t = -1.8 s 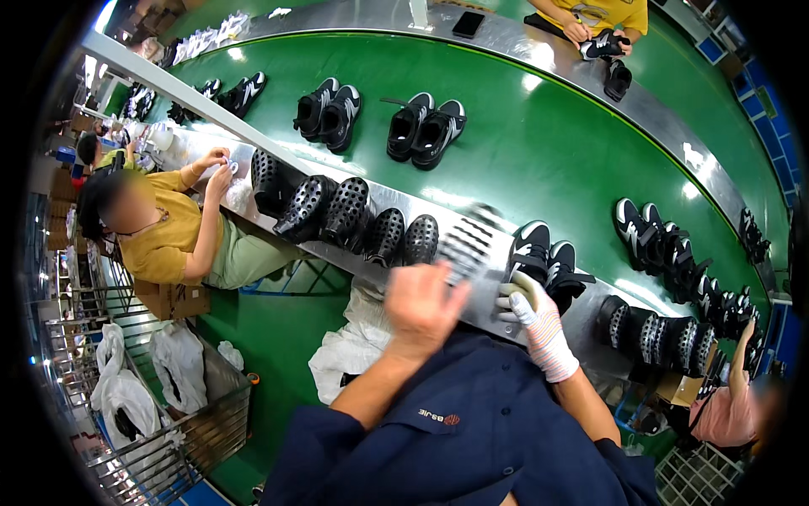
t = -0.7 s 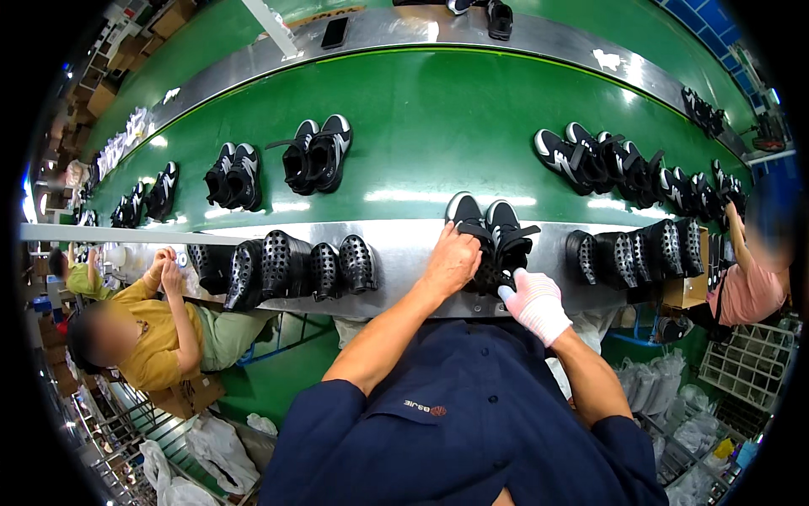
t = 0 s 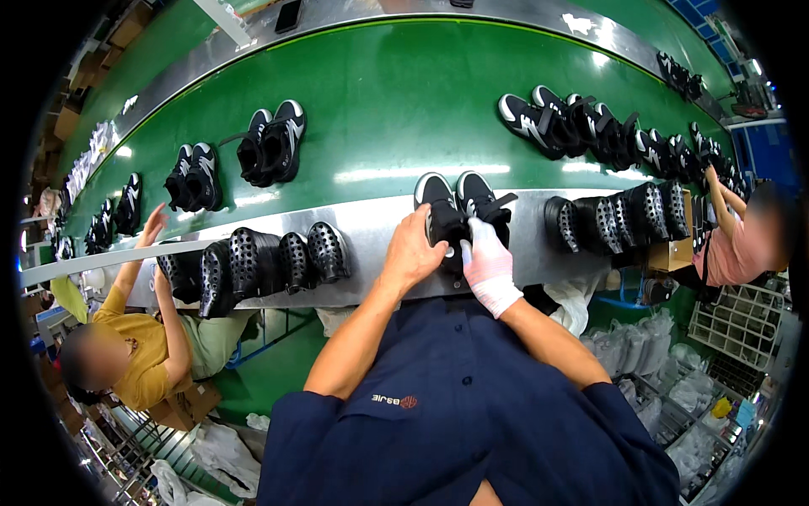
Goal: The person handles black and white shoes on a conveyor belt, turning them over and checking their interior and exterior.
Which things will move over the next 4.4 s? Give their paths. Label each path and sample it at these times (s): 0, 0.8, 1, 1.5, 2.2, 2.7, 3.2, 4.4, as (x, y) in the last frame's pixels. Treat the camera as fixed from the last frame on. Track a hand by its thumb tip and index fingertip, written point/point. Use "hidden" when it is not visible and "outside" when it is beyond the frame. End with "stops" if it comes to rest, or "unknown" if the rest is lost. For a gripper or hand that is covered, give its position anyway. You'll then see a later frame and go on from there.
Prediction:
black and white sneaker: (440, 215) (423, 210) (418, 208) (416, 229) (433, 264) (424, 282) (423, 291) (390, 222)
left hand: (441, 239)/(430, 204) (426, 238)/(434, 228) (424, 236)/(432, 228) (404, 270)/(378, 248) (393, 288)/(397, 246) (390, 294)/(418, 249) (393, 295)/(410, 244) (446, 232)/(438, 227)
right hand: (463, 243)/(471, 220) (442, 244)/(445, 238) (438, 242)/(439, 235) (420, 259)/(434, 254) (448, 292)/(447, 284) (433, 287)/(432, 276) (424, 292)/(429, 283) (461, 238)/(456, 222)

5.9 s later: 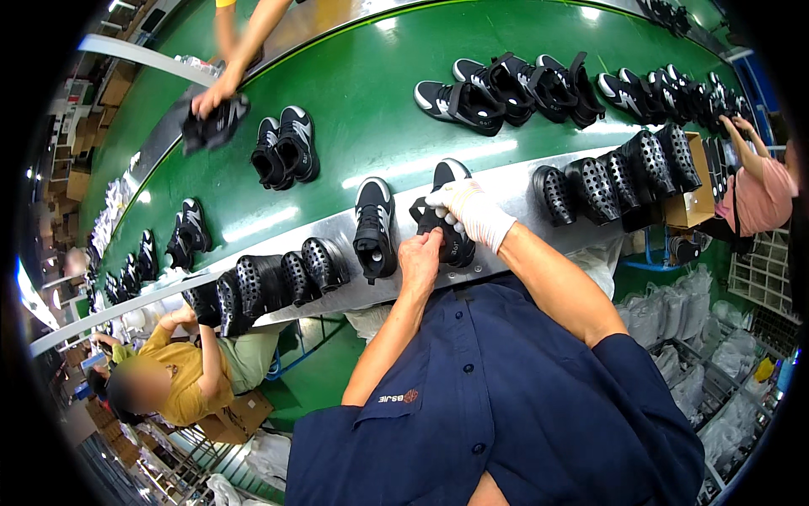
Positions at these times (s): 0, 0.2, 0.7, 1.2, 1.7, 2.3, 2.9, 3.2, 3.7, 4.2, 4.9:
black and white sneaker: (374, 228) (374, 228) (374, 228) (374, 228) (374, 228) (381, 219) (372, 204) (311, 158) (294, 173) stops
black and white sneaker: (449, 213) (446, 212) (443, 210) (452, 208) (448, 207) (422, 208) (411, 200) (353, 146) (330, 165) stops
black and white sneaker: (459, 106) (459, 106) (459, 106) (459, 106) (459, 106) (459, 106) (459, 106) (459, 106) (421, 100) (410, 171) (400, 222)
black and white sneaker: (493, 90) (493, 90) (493, 90) (493, 90) (493, 90) (493, 90) (493, 90) (493, 90) (461, 81) (451, 165) (445, 195)
black and white sneaker: (536, 89) (536, 89) (536, 89) (536, 89) (536, 89) (536, 89) (536, 89) (536, 89) (542, 57) (520, 61) (520, 61)
black and white sneaker: (571, 91) (571, 91) (571, 91) (571, 91) (571, 91) (571, 91) (571, 91) (548, 78) (565, 78) (553, 91) (553, 91)
left hand: (438, 230)/(440, 245) (434, 230)/(438, 245) (432, 229)/(436, 243) (444, 241)/(437, 231) (422, 266)/(418, 251) (422, 270)/(426, 246) (413, 255)/(403, 236) (364, 175)/(361, 162) (498, 140)/(484, 106) (466, 237)/(457, 214) (477, 251)/(475, 220)
right hand: (426, 198)/(434, 206) (448, 209)/(453, 216) (454, 230)/(455, 239) (474, 237)/(488, 227) (468, 226)/(482, 223) (440, 236)/(452, 235) (448, 200)/(455, 179) (551, 118)/(549, 105) (553, 93)/(560, 84) (468, 202)/(485, 202) (607, 223)/(626, 210)

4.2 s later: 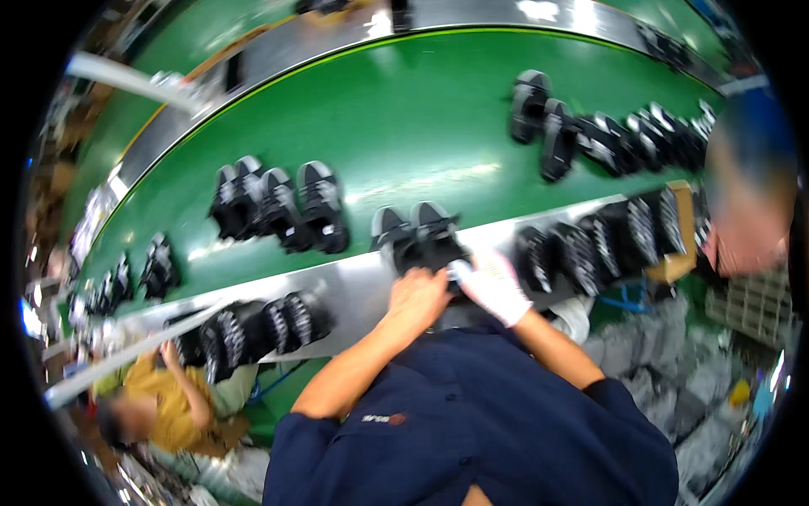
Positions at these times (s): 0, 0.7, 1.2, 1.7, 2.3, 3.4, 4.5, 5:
black and white sneaker: (397, 240) (385, 292) (385, 292) (385, 292) (385, 292) (385, 292) (407, 269) (397, 274)
black and white sneaker: (439, 238) (432, 270) (432, 270) (431, 264) (448, 243) (441, 268) (452, 265) (452, 265)
black perforated shoe insert: hidden (588, 265) (475, 323) (443, 305) hidden hidden hidden hidden
black perforated shoe insert: hidden hidden hidden hidden (278, 327) (272, 335) (444, 323) hidden
left hand: (448, 299)/(441, 275) (460, 327)/(459, 299) (467, 311)/(460, 267) (434, 274)/(436, 265) (441, 261)/(429, 226) (291, 352)/(270, 353) (420, 299)/(414, 289) (412, 287)/(409, 281)
right hand: (453, 265)/(469, 262) (587, 295)/(607, 285) (475, 348)/(493, 345) (451, 301)/(464, 298) (460, 267)/(468, 260) (421, 330)/(436, 326) (457, 341)/(480, 334) (430, 314)/(433, 303)

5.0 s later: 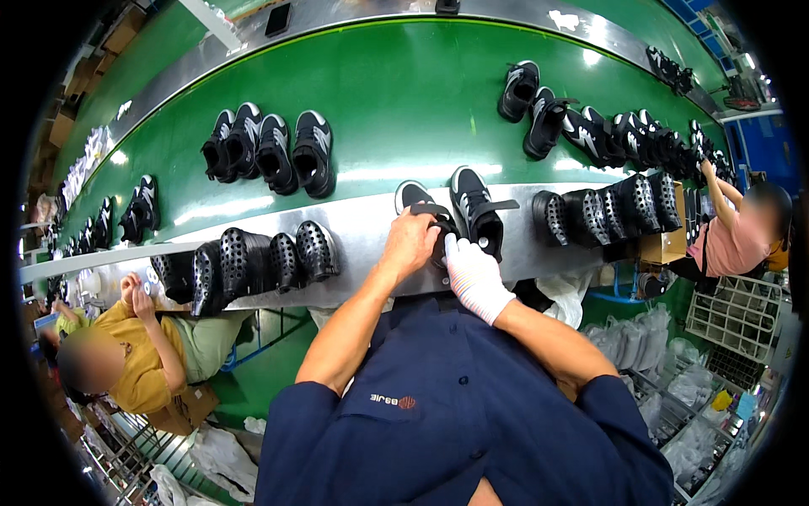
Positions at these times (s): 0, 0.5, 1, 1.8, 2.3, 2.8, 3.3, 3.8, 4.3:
black and white sneaker: (423, 215) (429, 215) (426, 210) (384, 153) (354, 128) stops
black and white sneaker: (477, 213) (477, 213) (477, 213) (424, 155) (391, 121) stops
black and white sneaker: (518, 91) (518, 91) (518, 91) (518, 91) (508, 87) (471, 173) (441, 208) stops
black and white sneaker: (545, 123) (545, 123) (545, 123) (545, 123) (540, 89) (513, 162) (522, 194) stops
black perforated shoe insert: hidden hidden hidden hidden hidden hidden (616, 213) (634, 220) (538, 266)
left hand: (437, 228)/(433, 224) (433, 247)/(412, 205) (430, 235)/(414, 197) (417, 203)/(406, 191) (372, 228)/(367, 220) (445, 211)/(438, 189) (423, 246)/(415, 240) (479, 244)/(478, 232) (543, 247)/(537, 215)
right hand: (450, 260)/(454, 250) (444, 243)/(461, 215) (444, 233)/(458, 228) (505, 188)/(518, 176) (517, 123)/(508, 101) (477, 222)/(483, 212) (610, 245)/(627, 238) (633, 248)/(648, 239) (551, 286)/(543, 282)

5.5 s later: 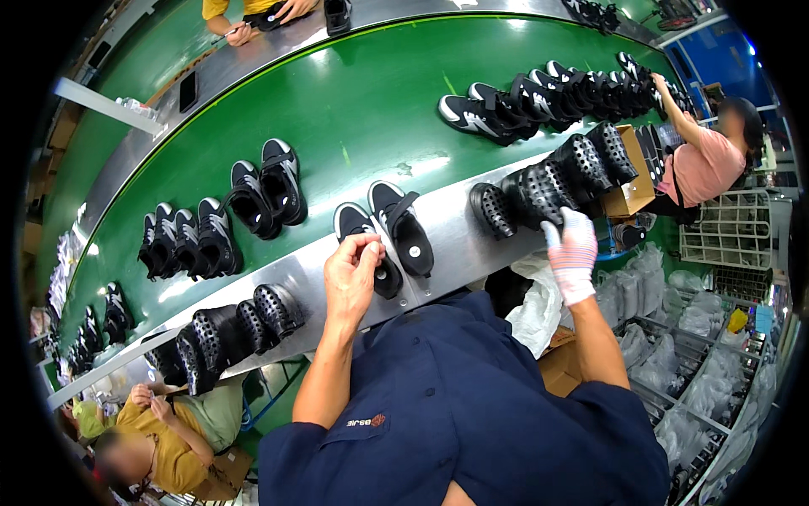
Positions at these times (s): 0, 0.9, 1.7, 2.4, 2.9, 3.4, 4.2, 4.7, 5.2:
black and white sneaker: (363, 240) (363, 240) (363, 240) (359, 264) (296, 288) (296, 288) (364, 250) (365, 241) (352, 254)
black and white sneaker: (401, 228) (384, 217) (405, 220) (409, 220) (409, 240) stops
black perforated shoe insert: (541, 196) (436, 269) hidden hidden hidden hidden hidden hidden hidden
black perforated shoe insert: hidden hidden hidden (251, 324) (246, 328) (332, 286) (405, 289) (414, 287) hidden
left hand: (375, 243)/(379, 238) (401, 230)/(380, 206) (403, 236)/(385, 195) (382, 285)/(344, 265) (273, 333)/(259, 335) (339, 328)/(311, 320) (379, 271)/(363, 259) (392, 271)/(383, 252) (383, 260)/(378, 253)
right hand: (545, 225)/(563, 209) (451, 272)/(457, 284) (424, 241)/(436, 220) (424, 231)/(432, 226) (425, 273)/(443, 268) (341, 307)/(336, 296) (418, 310)/(441, 296) (430, 297)/(444, 277) (393, 275)/(401, 263)

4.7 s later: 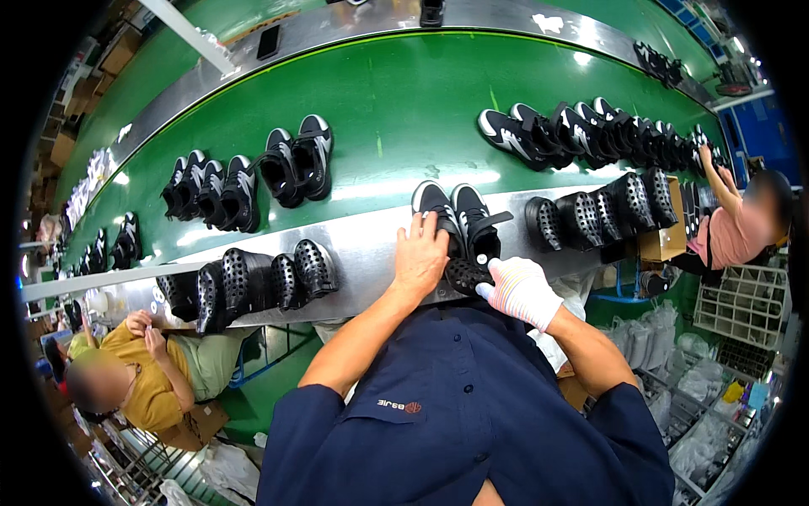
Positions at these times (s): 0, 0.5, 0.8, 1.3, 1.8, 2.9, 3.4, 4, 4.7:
black and white sneaker: (436, 218) (421, 226) (426, 225) (431, 218) (427, 222) (393, 274) (396, 287) (397, 245) (375, 244)
black and white sneaker: (477, 224) (477, 224) (477, 224) (477, 224) (477, 224) (477, 224) (477, 224) (477, 224) (447, 235)
left hand: (443, 257)/(441, 236) (440, 244)/(436, 237) (427, 266)/(407, 252) (423, 245)/(418, 219) (418, 261)/(404, 238) (373, 279)/(398, 252) (374, 280)/(396, 246) (368, 272)/(363, 250) (448, 258)/(439, 258)
right hand: (480, 287)/(495, 272) (444, 261)/(455, 251) (447, 259)/(462, 231) (440, 246)/(451, 242) (435, 252)/(446, 247) (418, 278)/(422, 274) (408, 279)/(415, 276) (464, 251)/(468, 250) (439, 263)/(450, 262)

